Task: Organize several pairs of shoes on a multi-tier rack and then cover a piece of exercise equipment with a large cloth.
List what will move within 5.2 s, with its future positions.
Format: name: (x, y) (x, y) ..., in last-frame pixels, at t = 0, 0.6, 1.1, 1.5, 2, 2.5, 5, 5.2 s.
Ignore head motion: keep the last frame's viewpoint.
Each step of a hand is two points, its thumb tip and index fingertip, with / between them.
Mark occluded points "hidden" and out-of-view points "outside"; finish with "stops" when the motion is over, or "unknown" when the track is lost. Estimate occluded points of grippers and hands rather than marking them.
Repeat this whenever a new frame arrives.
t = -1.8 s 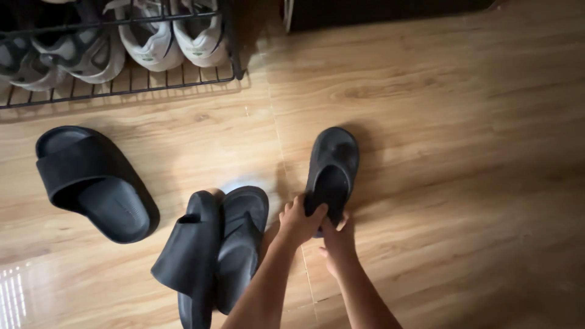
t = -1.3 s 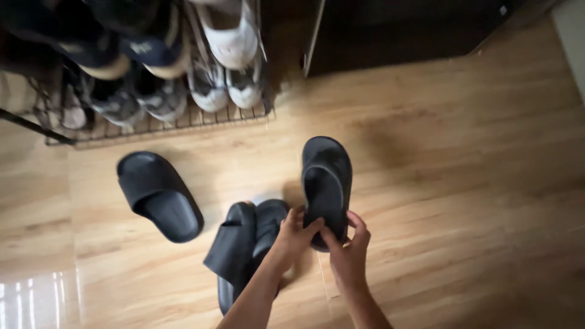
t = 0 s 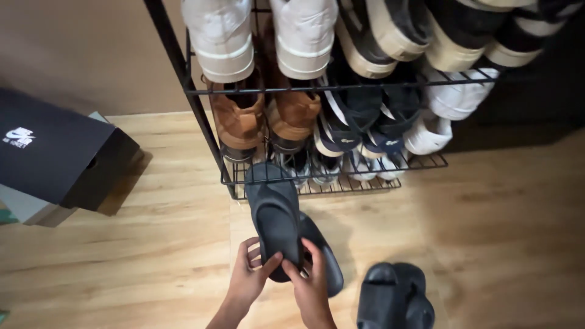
black flip-flop: (275, 219) (280, 198) (274, 182) (259, 170) (253, 171) (259, 171) (262, 161) (262, 161)
left hand: (276, 253)/(261, 238) (257, 197)/(252, 191) (254, 186)/(251, 178) (238, 175)/(254, 173) (231, 169)/(244, 166) (234, 168)/(256, 167) (284, 221)/(260, 217) (283, 228)/(259, 218)
right hand: (285, 261)/(301, 240) (291, 230)/(302, 211) (280, 194)/(291, 180) (263, 174)/(272, 160) (285, 176)/(285, 176) (272, 174)/(277, 173) unknown

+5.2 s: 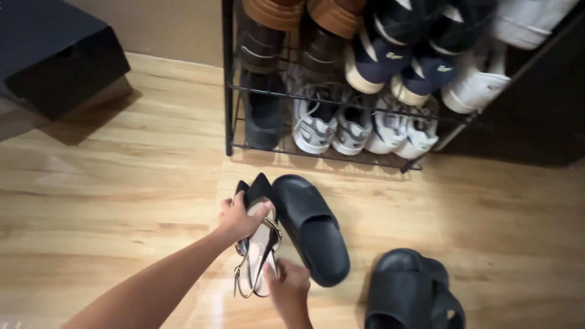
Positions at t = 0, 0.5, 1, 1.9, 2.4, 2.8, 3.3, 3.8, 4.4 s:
black flip-flop: (443, 294) (443, 294) (443, 294) (481, 285) (408, 188) (303, 194) (312, 172) (300, 126) (305, 92)
black slide sandal: (399, 294) (399, 294) outside (387, 290) stops
left hand: (272, 206)/(244, 192) (390, 287)/(372, 241) (436, 310)/(408, 278) (470, 257)/(444, 234) (413, 190)/(396, 144) (303, 173)/(295, 150) (279, 150)/(276, 136) (275, 146)/(272, 128) (276, 136)/(272, 120)
right hand: (274, 260)/(277, 264) (407, 259)/(417, 254) (450, 309)/(452, 299) (505, 272)/(519, 264) (455, 163)/(459, 152) (335, 188)/(347, 181) (325, 192)/(325, 182) (320, 137)/(318, 130) (322, 74)/(322, 76)

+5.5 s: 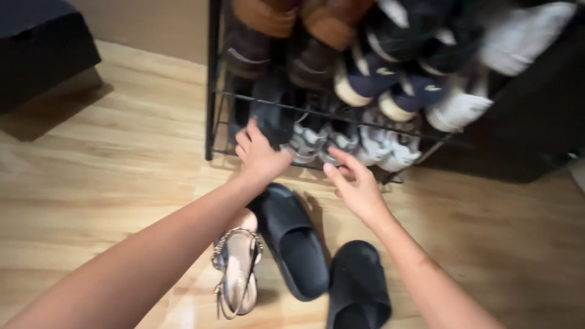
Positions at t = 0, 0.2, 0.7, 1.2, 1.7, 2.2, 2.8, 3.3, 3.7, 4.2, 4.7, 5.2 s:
black pointed slingback with chain strap: (240, 260) (240, 260) (228, 249) (238, 247) (273, 234) (326, 194) (326, 124) (325, 118) (330, 114) (340, 111) stops
black pointed slingback with chain strap: (222, 256) (222, 256) (222, 256) (222, 256) (222, 256) (222, 256) (222, 256) (222, 256) (222, 256) (222, 256) (232, 234) (228, 229)
left hand: (290, 154)/(250, 118) (319, 192)/(276, 151) (250, 229)/(217, 189) (237, 252)/(210, 233) (268, 211)/(250, 211) (327, 207)/(305, 178) (336, 135)/(324, 117) (325, 120)/(316, 104) (330, 123)/(312, 106) (280, 170)/(256, 168) (254, 234)/(229, 231) (247, 259)/(213, 248)
right hand: (326, 169)/(329, 151) (336, 204)/(337, 183) (242, 252)/(265, 224) (225, 295)/(257, 244) (269, 264)/(297, 230) (330, 229)/(349, 208) (334, 135)/(342, 124) (333, 118)/(330, 114) (337, 119)/(339, 114) (289, 171)/(289, 160) (246, 257)/(257, 243) (234, 271)/(244, 253)

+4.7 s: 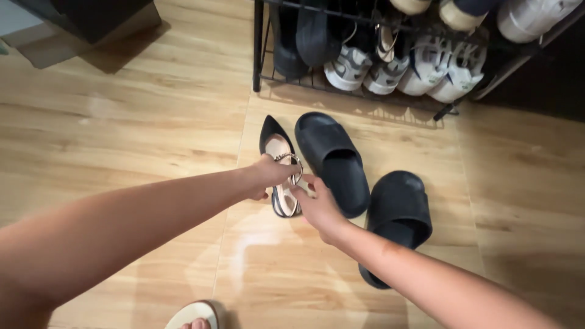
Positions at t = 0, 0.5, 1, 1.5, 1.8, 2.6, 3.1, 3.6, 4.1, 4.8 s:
black slide sandal: (333, 164) (333, 164) (333, 164) (333, 164) (333, 164) (333, 164) (333, 164) (333, 164) (333, 164) (351, 162)
black pointed slingback with chain strap: (281, 166) (278, 164) (294, 155) (390, 134) (432, 148) (468, 82) (452, 68) (460, 67) (464, 59) (464, 59)
left hand: (300, 167)/(278, 165) (293, 189)/(265, 179) (303, 190)/(275, 165) (382, 188)/(362, 147) (417, 196)/(402, 154) (460, 90)/(449, 78) (439, 79)/(440, 68) (451, 80)/(432, 61) (397, 155)/(371, 126) (359, 197)/(332, 183)
right hand: (293, 185)/(303, 177) (283, 198)/(291, 186) (293, 202)/(312, 168) (365, 194)/(402, 168) (396, 198)/(434, 178) (454, 93)/(459, 86) (445, 77)/(443, 73) (468, 73)/(467, 69) (406, 154)/(410, 142) (353, 211)/(362, 185)

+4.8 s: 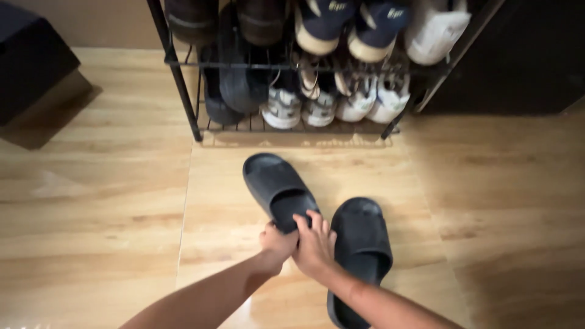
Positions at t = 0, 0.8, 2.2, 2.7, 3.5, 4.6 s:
black slide sandal: (281, 196) (283, 200) outside outside outside outside
left hand: (301, 229)/(276, 222) (293, 225)/(280, 225) (456, 3)/(416, 11) outside outside outside
right hand: (294, 246)/(296, 216) (285, 255)/(294, 218) unknown

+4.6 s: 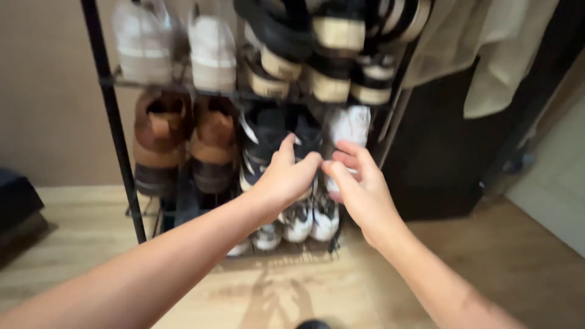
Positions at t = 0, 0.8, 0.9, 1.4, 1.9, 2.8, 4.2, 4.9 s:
black slide sandal: (313, 324) (313, 324) (313, 324) outside (316, 324) outside outside outside
left hand: (315, 156)/(288, 136) outside outside outside outside/(288, 311) (284, 236)/(261, 173) (140, 41)/(118, 17) (176, 106)/(173, 104)
right hand: (333, 162)/(341, 143) outside outside outside outside (320, 253)/(362, 213) (210, 48)/(237, 48) (230, 71)/(232, 44)

